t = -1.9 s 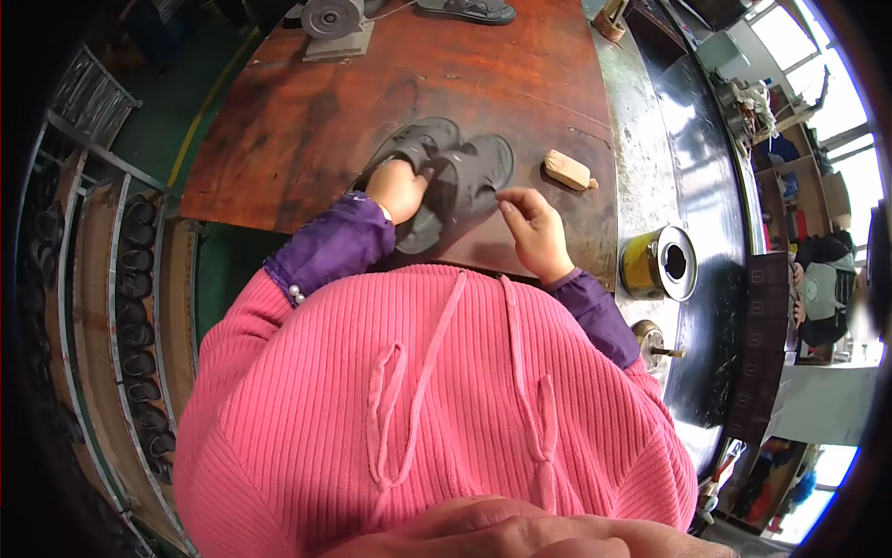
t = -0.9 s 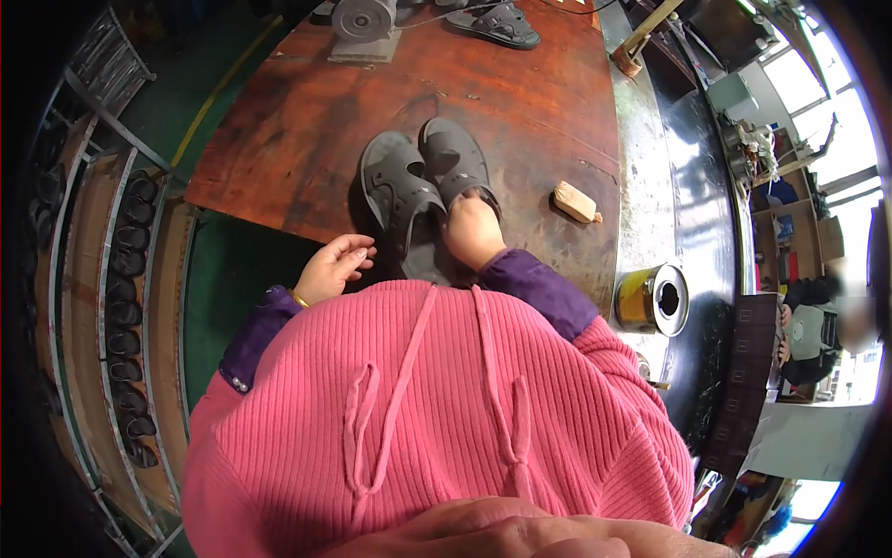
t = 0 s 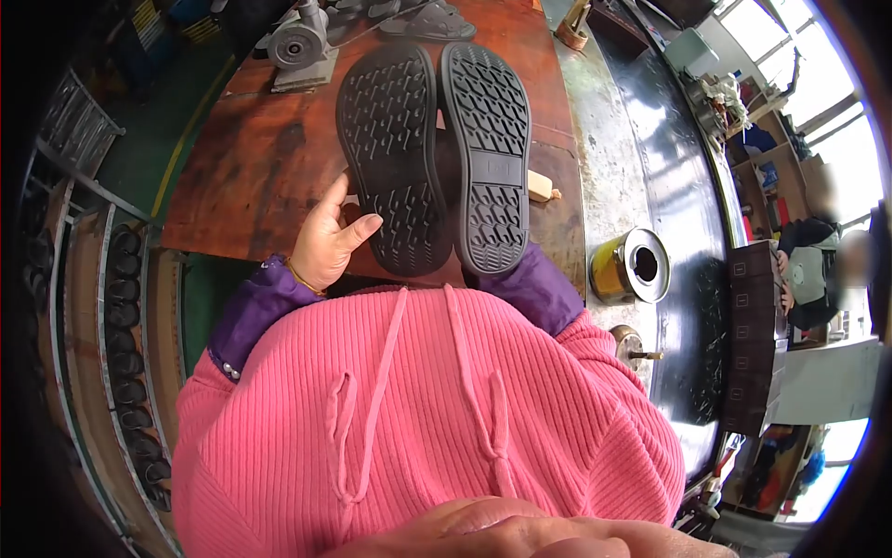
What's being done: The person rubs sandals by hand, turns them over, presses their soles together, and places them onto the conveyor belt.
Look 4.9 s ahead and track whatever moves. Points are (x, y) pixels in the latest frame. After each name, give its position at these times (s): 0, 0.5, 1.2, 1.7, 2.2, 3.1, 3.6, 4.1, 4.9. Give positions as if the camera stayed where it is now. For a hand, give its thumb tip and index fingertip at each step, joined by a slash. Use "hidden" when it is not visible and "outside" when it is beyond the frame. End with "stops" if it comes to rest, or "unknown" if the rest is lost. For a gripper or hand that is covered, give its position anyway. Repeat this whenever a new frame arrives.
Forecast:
dark gray sandal: (488, 156) (432, 156) (580, 122) (656, 115) (656, 115) hidden hidden hidden hidden
dark gray sandal: (394, 158) hidden hidden (642, 87) (642, 87) hidden hidden hidden hidden
left hand: (382, 218)/(377, 166) (373, 221)/(363, 190) (359, 229)/(357, 195) (364, 223)/(362, 196) (349, 233)/(348, 210) (352, 230)/(353, 211) (346, 231)/(346, 216) (353, 228)/(355, 216) (339, 230)/(340, 221)
right hand: (453, 185)/(448, 182) (439, 163)/(435, 171) (675, 70)/(681, 80) (461, 142)/(461, 134) (442, 194)/(446, 175) (453, 194)/(454, 181) (443, 191)/(444, 177) (451, 195)/(451, 180) (437, 188)/(437, 171)

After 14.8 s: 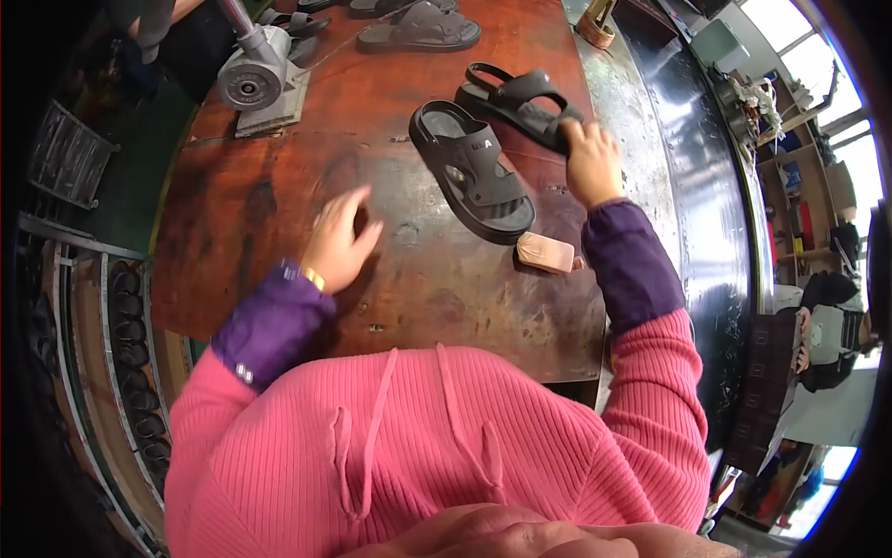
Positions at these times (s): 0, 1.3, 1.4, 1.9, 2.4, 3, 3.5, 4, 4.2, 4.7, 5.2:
dark gray sandal with white logo: (471, 170) (367, 298) (368, 306) (360, 320) (305, 327) (350, 333) (350, 333) (347, 299) (314, 267) (201, 377) (209, 367)
dark gray sandal with white logo: (521, 107) (366, 226) (366, 226) (366, 226) (366, 226) (368, 238) (363, 231) (361, 218) (273, 262) (293, 296) (296, 289)
left hand: (373, 227)/(365, 192) (312, 287)/(307, 273) (312, 298)/(309, 291) (346, 331)/(328, 302) (318, 362)/(295, 320) (318, 249)/(317, 212) (331, 280)/(337, 234) (312, 254)/(318, 249) (288, 282)/(283, 260) (217, 377)/(198, 348) (236, 375)/(227, 341)
right hand: (566, 149)/(565, 130) (395, 270)/(385, 252) (397, 281)/(387, 259) (380, 333)/(376, 286) (346, 344)/(319, 295) (384, 260)/(383, 215) (390, 246)/(390, 209) (452, 300)/(453, 275) (496, 319)/(494, 300) (303, 417)/(292, 351) (308, 404)/(304, 340)

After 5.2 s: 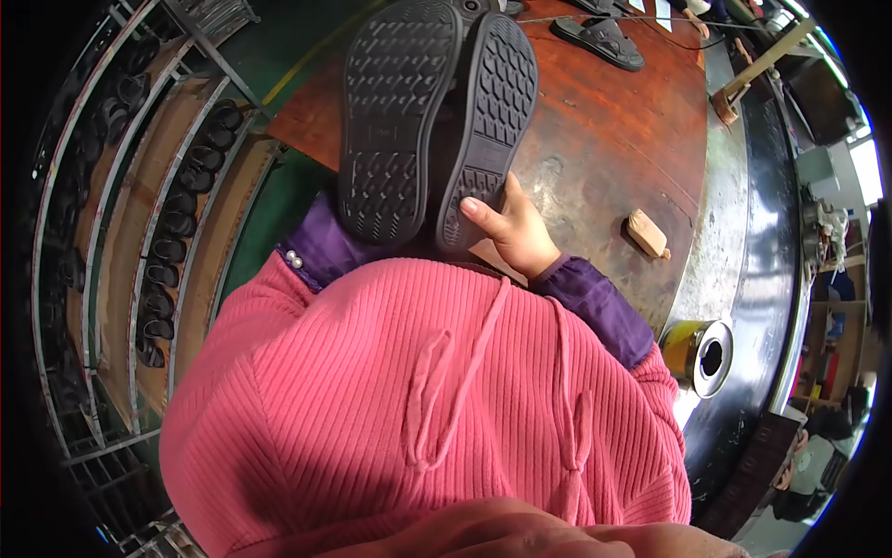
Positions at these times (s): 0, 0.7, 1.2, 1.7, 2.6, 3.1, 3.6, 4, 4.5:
dark gray sandal with white logo: (394, 121) (520, 159) (520, 142) (461, 103) (565, 187) (577, 175) (695, 190) (745, 174) (791, 159)
dark gray sandal with white logo: (488, 128) (473, 117) (488, 125) (517, 141) (522, 155) (518, 159) (659, 160) (727, 173) (791, 193)
left hand: (404, 149)/(412, 123) (492, 142)/(484, 132) (483, 119)/(498, 113) (451, 110)/(474, 102) (489, 173)/(494, 149) (474, 218)/(478, 171) (447, 176)/(451, 154) (455, 177)/(459, 155) (461, 178)/(466, 162)
right hand: (470, 196)/(473, 166) (544, 214)/(542, 204) (558, 213)/(556, 191) (537, 233)/(531, 220) (507, 220)/(539, 205) (522, 183)/(536, 202) (653, 186)/(650, 201) (794, 139)/(788, 143) (581, 204)/(588, 193)

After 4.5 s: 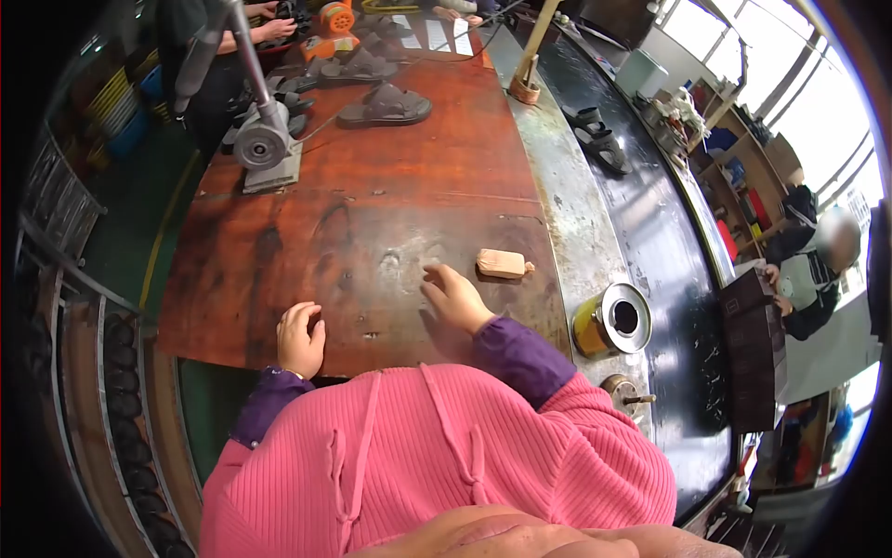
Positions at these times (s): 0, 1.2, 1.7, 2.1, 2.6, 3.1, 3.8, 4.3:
left hand: (319, 324)/(315, 308) (313, 330)/(311, 320) (240, 402)/(242, 398) (345, 492)/(346, 491) (332, 478)/(335, 477) (298, 460)/(302, 461) (306, 458)/(310, 458) (297, 472)/(300, 472)
right hand: (423, 285)/(425, 269) (427, 315)/(425, 303) (453, 326)/(451, 312) (375, 311)/(369, 282) (349, 312)/(342, 282) (364, 324)/(358, 279) (361, 304)/(354, 277) (400, 177)/(395, 165)

